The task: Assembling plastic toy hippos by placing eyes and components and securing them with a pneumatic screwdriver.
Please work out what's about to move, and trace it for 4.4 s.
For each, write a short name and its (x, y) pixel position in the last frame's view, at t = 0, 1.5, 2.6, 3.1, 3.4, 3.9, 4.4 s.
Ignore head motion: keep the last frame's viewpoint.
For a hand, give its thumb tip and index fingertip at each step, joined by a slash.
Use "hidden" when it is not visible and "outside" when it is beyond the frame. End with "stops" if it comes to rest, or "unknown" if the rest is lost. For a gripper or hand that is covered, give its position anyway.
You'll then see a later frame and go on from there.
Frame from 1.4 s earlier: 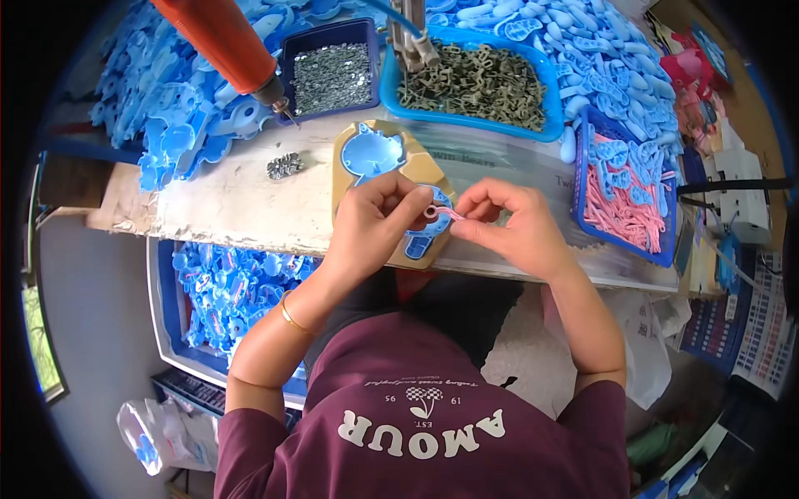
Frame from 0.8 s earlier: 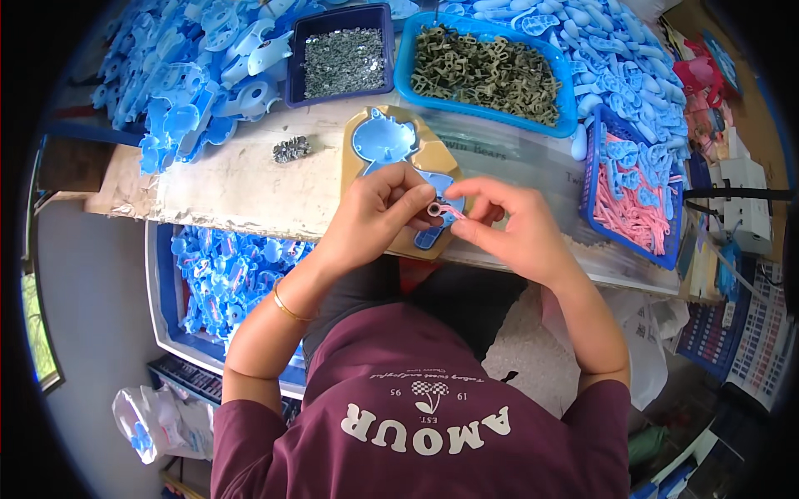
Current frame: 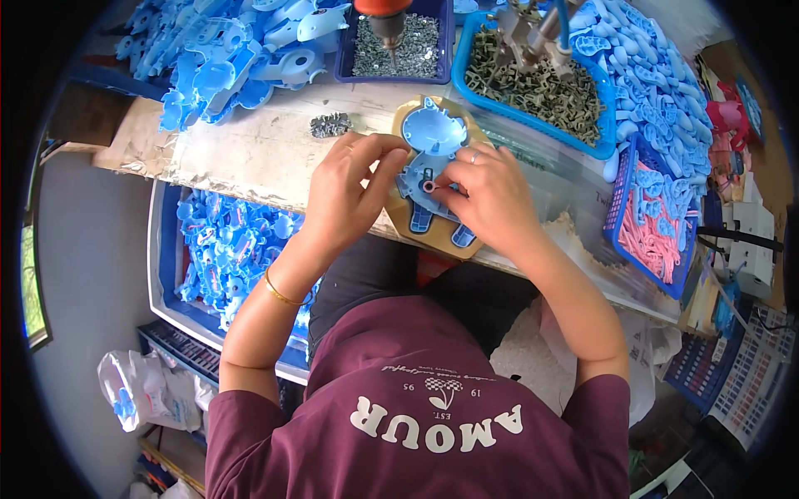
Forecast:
orange electric screwdriver: (383, 7) (383, 7) outside (546, 23) (563, 34) (578, 74) (572, 91)
pink plastic lever: (443, 188) (460, 192) stops
left hand: (402, 157)/(403, 150) (410, 183)/(416, 164) (416, 65)/(406, 61) (464, 175)/(459, 158) (472, 182)/(467, 168) (467, 220)/(471, 186) (461, 220)/(463, 195)
right hand: (438, 194)/(446, 187) outside (467, 13)/outside (465, 40)/(447, 24) (485, 50)/(464, 28) (503, 121)/(495, 89) (496, 135)/(496, 106)

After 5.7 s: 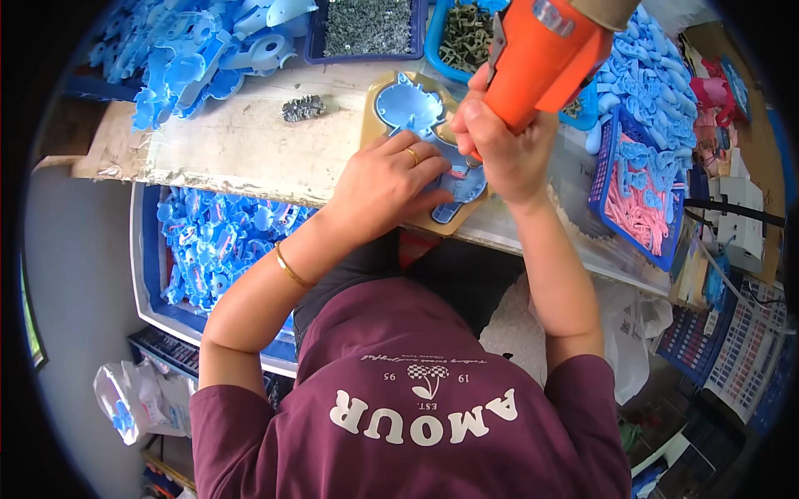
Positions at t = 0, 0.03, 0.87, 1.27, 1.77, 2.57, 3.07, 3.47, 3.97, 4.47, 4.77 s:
orange electric screwdriver: (539, 56) (543, 57) outside stops
black and silver pneumatic tool: hidden hidden outside outside (559, 21) (439, 61) outside hidden hidden hidden hidden
pink plastic lever: (454, 173) (454, 173) (454, 173) (454, 173) (454, 173) (454, 173) (433, 172) hidden hidden hidden hidden
blue hippo leg piece: hidden hidden hidden hidden hidden hidden hidden hidden (576, 112) (464, 188) (458, 185)
left hand: (440, 197)/(440, 170) (440, 196)/(441, 170) (407, 198)/(416, 168) (430, 166)/(422, 131) (436, 168)/(427, 156) (419, 197)/(401, 128) (391, 203)/(391, 188) (202, 277)/(188, 233) (445, 229)/(470, 188) (436, 226)/(459, 207) (441, 232)/(457, 208)

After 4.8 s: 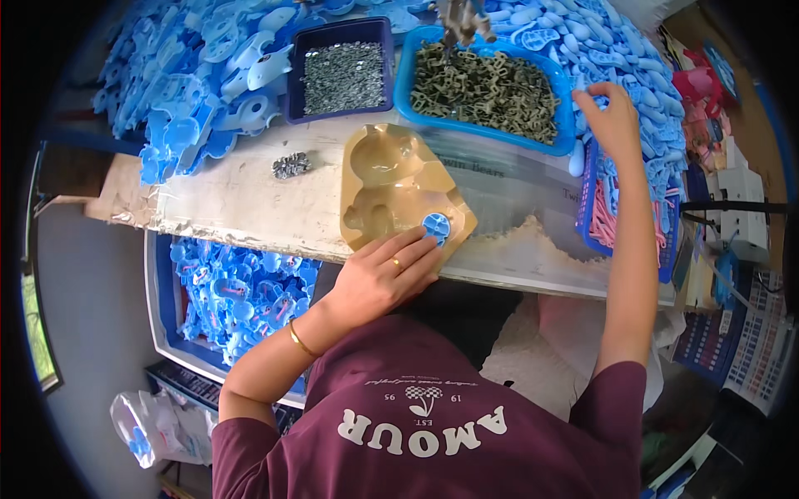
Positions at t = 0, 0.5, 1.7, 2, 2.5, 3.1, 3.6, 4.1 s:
blue hippo body shell: hidden hidden (357, 201) (400, 183) (404, 196) stops
blue hippo leg piece: (434, 230) hidden (424, 255) stops
blue hippo leg piece: hidden (382, 234) (372, 247) stops
left hand: (425, 274)/(437, 250) (318, 222)/(314, 209) (293, 227)/(298, 212) (349, 233)/(328, 161) (397, 255)/(395, 182) (420, 242)/(423, 183) (420, 244)/(421, 188) (450, 220)/(449, 169)
right hand: (571, 100)/(584, 97) (392, 263)/(394, 223) (392, 194)/(371, 150) (442, 224)/(422, 200) (451, 253)/(440, 196) (445, 247)/(446, 199) (492, 110)/(491, 94) (518, 120)/(507, 113)

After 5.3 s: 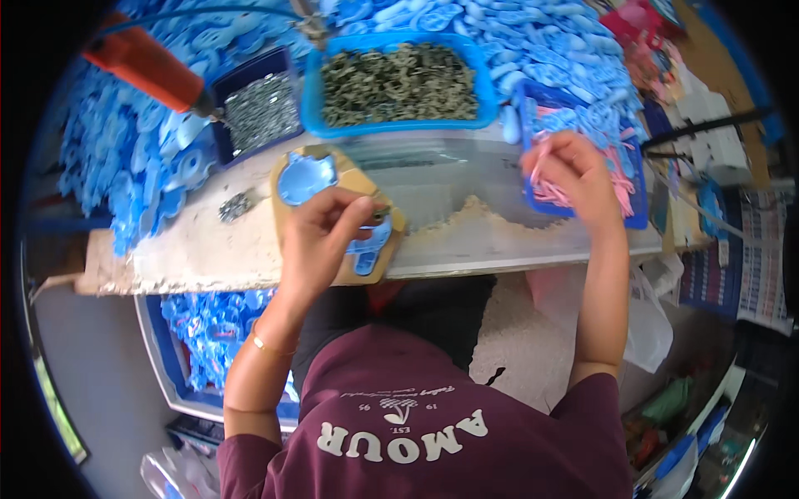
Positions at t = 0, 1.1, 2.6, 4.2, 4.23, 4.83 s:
orange electric screwdriver: (150, 69) hidden hidden (279, 17) (282, 15) (309, 34)
pink plastic lever: (541, 160) (381, 233) (354, 225) (299, 239) stops
small olive plastic clip: (378, 212) (344, 236) hidden (282, 235) stops
left hand: (362, 201)/(369, 206) (350, 216)/(355, 222) (327, 256)/(324, 234) (284, 119)/(276, 116) (280, 119)/(273, 117) (339, 182)/(323, 174)
right hand: (536, 165)/(531, 156) (376, 240)/(372, 226) (365, 230)/(366, 223) (233, 115)/(240, 49) (238, 112)/(245, 47) (241, 136)/(230, 92)

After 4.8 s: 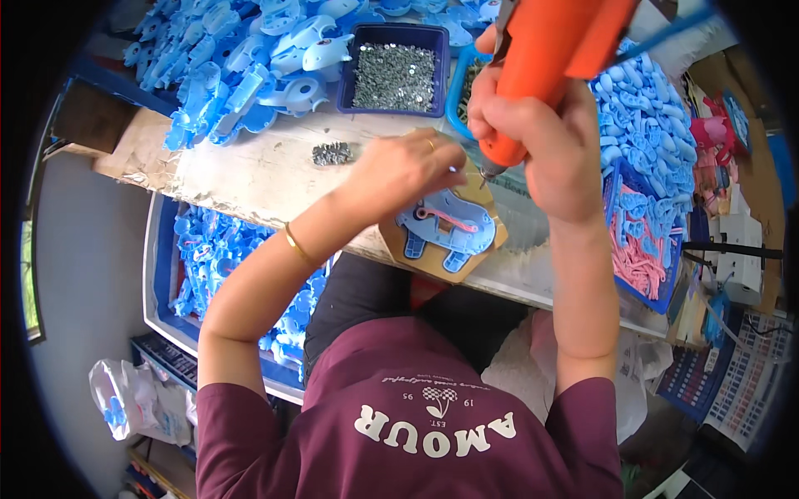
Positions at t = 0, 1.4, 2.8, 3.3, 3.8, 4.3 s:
orange electric screwdriver: (549, 56) (558, 131) hidden hidden hidden outside
black and silver pneumatic tool: hidden hidden (540, 68) (494, 118) (475, 144) (515, 41)
pink plastic lever: (447, 220) (447, 220) (447, 220) (447, 220) (447, 220) (473, 228)
left hand: (464, 179)/(454, 165) (464, 254)/(464, 218) (434, 250)/(447, 220) (436, 247)/(444, 216) (433, 251)/(440, 220) (411, 240)/(411, 229)
right hand: (482, 104)/(466, 53) (485, 170)/(489, 150) unknown

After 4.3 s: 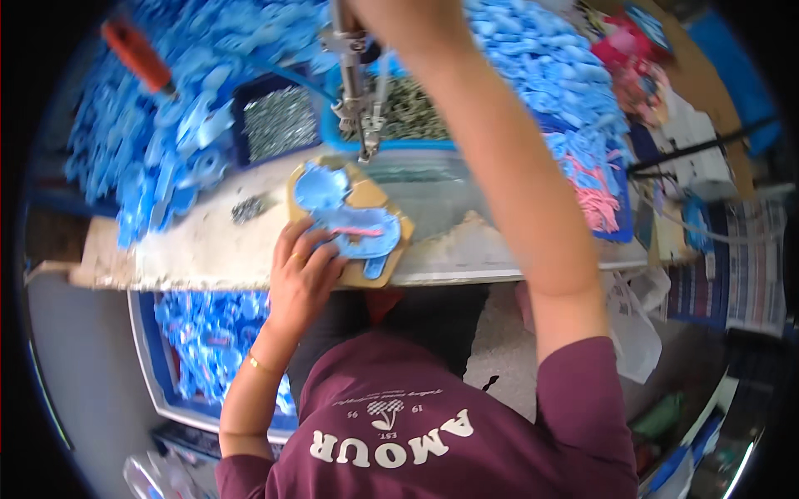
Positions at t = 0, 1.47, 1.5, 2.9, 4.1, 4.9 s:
black and silver pneumatic tool: (352, 50) outside stops
blue hippo leg piece: hidden (370, 249) (371, 248) hidden (385, 242) (385, 242)
left hand: (339, 260)/(334, 250) (370, 272)/(375, 242) (371, 273)/(377, 242) (352, 293)/(357, 280) (355, 274)/(360, 267) (358, 280)/(364, 271)

